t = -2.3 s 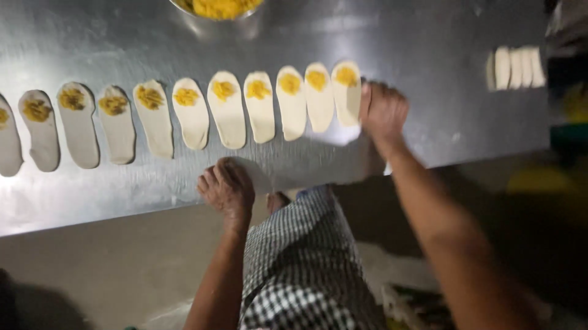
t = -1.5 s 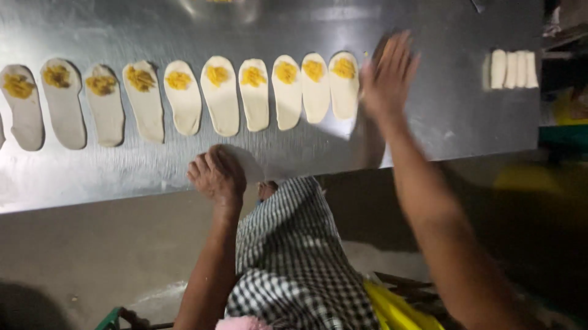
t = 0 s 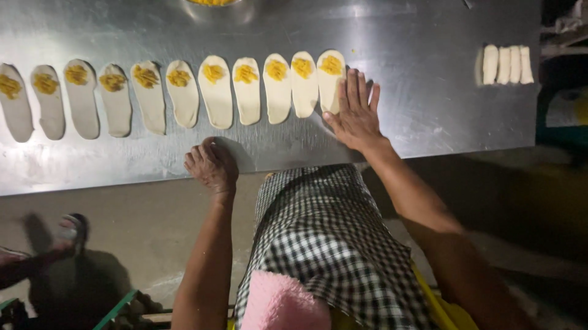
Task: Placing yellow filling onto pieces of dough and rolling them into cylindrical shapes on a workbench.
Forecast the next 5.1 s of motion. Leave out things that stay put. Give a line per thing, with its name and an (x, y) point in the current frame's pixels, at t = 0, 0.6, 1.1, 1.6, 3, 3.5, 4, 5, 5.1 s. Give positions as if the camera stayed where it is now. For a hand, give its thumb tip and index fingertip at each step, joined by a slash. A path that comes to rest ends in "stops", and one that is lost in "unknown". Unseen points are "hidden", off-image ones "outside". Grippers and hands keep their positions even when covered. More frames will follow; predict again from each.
filled dough piece: hidden (344, 133) (363, 120) (363, 122) (439, 99) (516, 71) stops
filled dough piece: (331, 82) (331, 82) (331, 82) (331, 82) (331, 82) (331, 82) (348, 106) (365, 98) (365, 98)
left hand: (214, 144)/(212, 139) (209, 151)/(208, 144) (211, 151)/(209, 145) (207, 148)/(206, 141) (203, 152)/(203, 147) (261, 131)/(258, 117) (347, 76)/(350, 73) (376, 93)/(361, 85) (371, 94)/(360, 87)
right hand: (326, 113)/(343, 79) (352, 106)/(357, 109) (368, 98)/(369, 107) (377, 93)/(383, 98) (445, 114)/(451, 106) (464, 68)/(465, 60) (373, 75)/(365, 73) (376, 101)/(380, 95) (376, 105)/(381, 98)

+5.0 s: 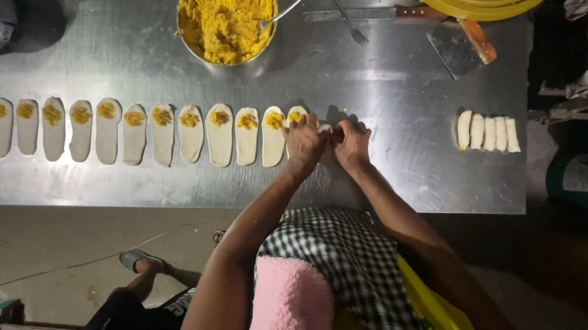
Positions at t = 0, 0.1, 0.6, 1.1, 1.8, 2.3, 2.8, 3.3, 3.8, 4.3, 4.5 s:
filled dough piece: (324, 134) (324, 134) (324, 128) (329, 148) (325, 144) (320, 136) (320, 128) (321, 120) (351, 149) (458, 113) (486, 115)
left hand: (328, 131)/(316, 123) (323, 131)/(315, 124) (320, 153)/(324, 136) (192, 178)/(185, 174) (186, 165)/(181, 163) (183, 162)/(180, 160) (183, 162)/(180, 162) (185, 167)/(181, 165) (195, 161)/(193, 160) (192, 176)/(190, 176) (262, 140)/(262, 131)
right hand: (331, 137)/(335, 132) (331, 140)/(335, 134) (337, 148)/(329, 140) (325, 104)/(329, 102) (316, 96)/(325, 107) (311, 95)/(317, 109) (291, 140)/(313, 116) (310, 87)/(336, 64) (358, 154)/(360, 151) (462, 117)/(472, 115) (413, 109)/(411, 101)

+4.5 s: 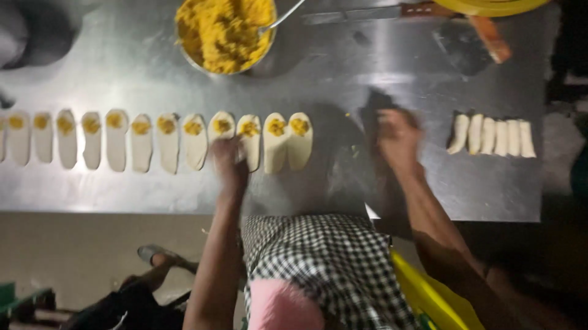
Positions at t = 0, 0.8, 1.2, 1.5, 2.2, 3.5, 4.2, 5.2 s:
filled dough piece: (300, 140) (316, 145) (314, 142) (315, 145) (308, 122) (301, 144) (286, 142) (274, 168)
left hand: (240, 152)/(239, 144) (312, 124)/(312, 120) (302, 138)/(299, 122) (314, 140)/(306, 132) (307, 144)/(306, 125) (186, 164)/(182, 164) (188, 160)/(185, 158) (186, 161)/(183, 158)
right hand: (389, 123)/(386, 114) (330, 125)/(327, 122) (334, 141)/(329, 126) (321, 143)/(326, 136) (326, 153)/(317, 129) (306, 105)/(312, 125) (299, 107)/(307, 113) (273, 191)/(294, 169)

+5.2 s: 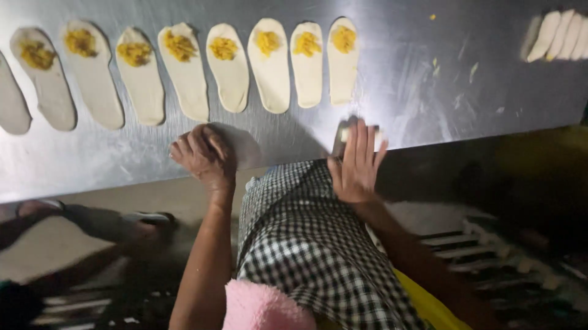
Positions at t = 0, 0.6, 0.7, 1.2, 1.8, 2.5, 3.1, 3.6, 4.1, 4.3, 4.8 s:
filled dough piece: (360, 137) (367, 124) (369, 122) (575, 45) outside stops
filled dough piece: (343, 60) (343, 60) (343, 60) (343, 60) (343, 60) (386, 85) (401, 83) (406, 67) (410, 90) (397, 91) (397, 95)
left hand: (211, 131)/(205, 126) (213, 129)/(206, 124) (215, 132)/(209, 131) (226, 136)/(222, 137) (291, 102)/(299, 83) (386, 52)/(395, 43) (409, 74)/(403, 61) (401, 101)/(408, 75) (282, 129)/(270, 123) (239, 136)/(230, 139) (238, 129)/(231, 133)
right hand: (333, 159)/(356, 129) (350, 92)/(386, 62) (375, 132)/(372, 116) (563, 60)/(585, 54) (504, 64)/(515, 53) (410, 52)/(407, 46) (413, 78)/(420, 63) (413, 98)/(418, 73) (410, 23)/(416, 16) (399, 26)/(409, 17) (403, 19)/(407, 28)

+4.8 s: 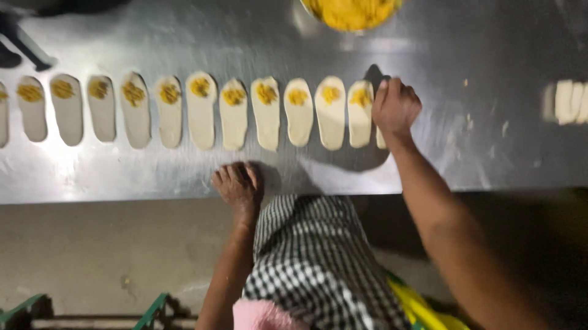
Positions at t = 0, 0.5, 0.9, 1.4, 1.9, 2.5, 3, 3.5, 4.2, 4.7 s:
filled dough piece: (381, 138) (380, 133) (377, 131) hidden hidden (394, 165) (562, 103) outside stops
filled dough piece: (360, 114) (360, 114) (360, 114) (360, 114) (360, 114) (360, 114) (360, 114) (360, 114) (381, 133) (391, 127)
left hand: (244, 159)/(238, 162) (244, 158)/(237, 161) (245, 156)/(237, 160) (242, 155)/(234, 158) (244, 159)/(236, 161) (250, 165)/(242, 164) (241, 193)/(214, 190) (278, 256)/(270, 251) (373, 103)/(376, 100) (369, 121)/(384, 110)
right hand: (383, 78)/(388, 84) (376, 81)/(381, 97) (379, 81)/(381, 91) (369, 94)/(376, 99) (362, 134)/(386, 109) (401, 171)/(398, 155) (557, 113)/(574, 113) (535, 106)/(530, 102) (395, 105)/(399, 101) (413, 120)/(406, 115)

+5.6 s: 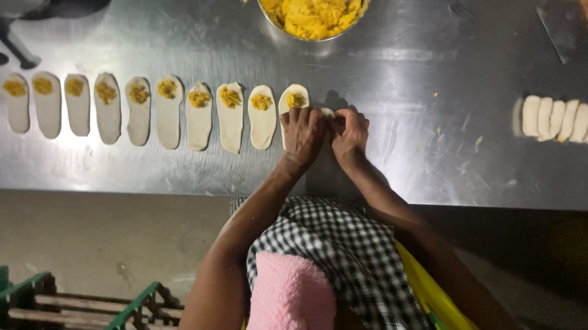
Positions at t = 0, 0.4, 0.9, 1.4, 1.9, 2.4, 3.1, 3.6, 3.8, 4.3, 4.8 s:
filled dough piece: (325, 117) (326, 120) (330, 135) (320, 131) (315, 125) (314, 125) (325, 132) (318, 126) (313, 123) (314, 126) (297, 152)
left hand: (324, 123)/(317, 116) (326, 154)/(325, 125) (285, 172)/(286, 157) (313, 126)/(309, 122) (317, 135)/(305, 129) (323, 151)/(318, 134) (185, 160)/(177, 153) (181, 157)/(171, 154) (182, 155)/(170, 153) (178, 142)/(171, 140) (172, 144)/(168, 146)
right hand: (330, 123)/(338, 115) (335, 136)/(332, 123) (347, 110)/(338, 102) (342, 126)/(341, 117) (326, 134)/(327, 126) (330, 133)/(330, 124) (326, 83)/(332, 77) (318, 84)/(326, 87) (312, 82)/(319, 88) (315, 80)/(321, 89) (286, 171)/(307, 147)

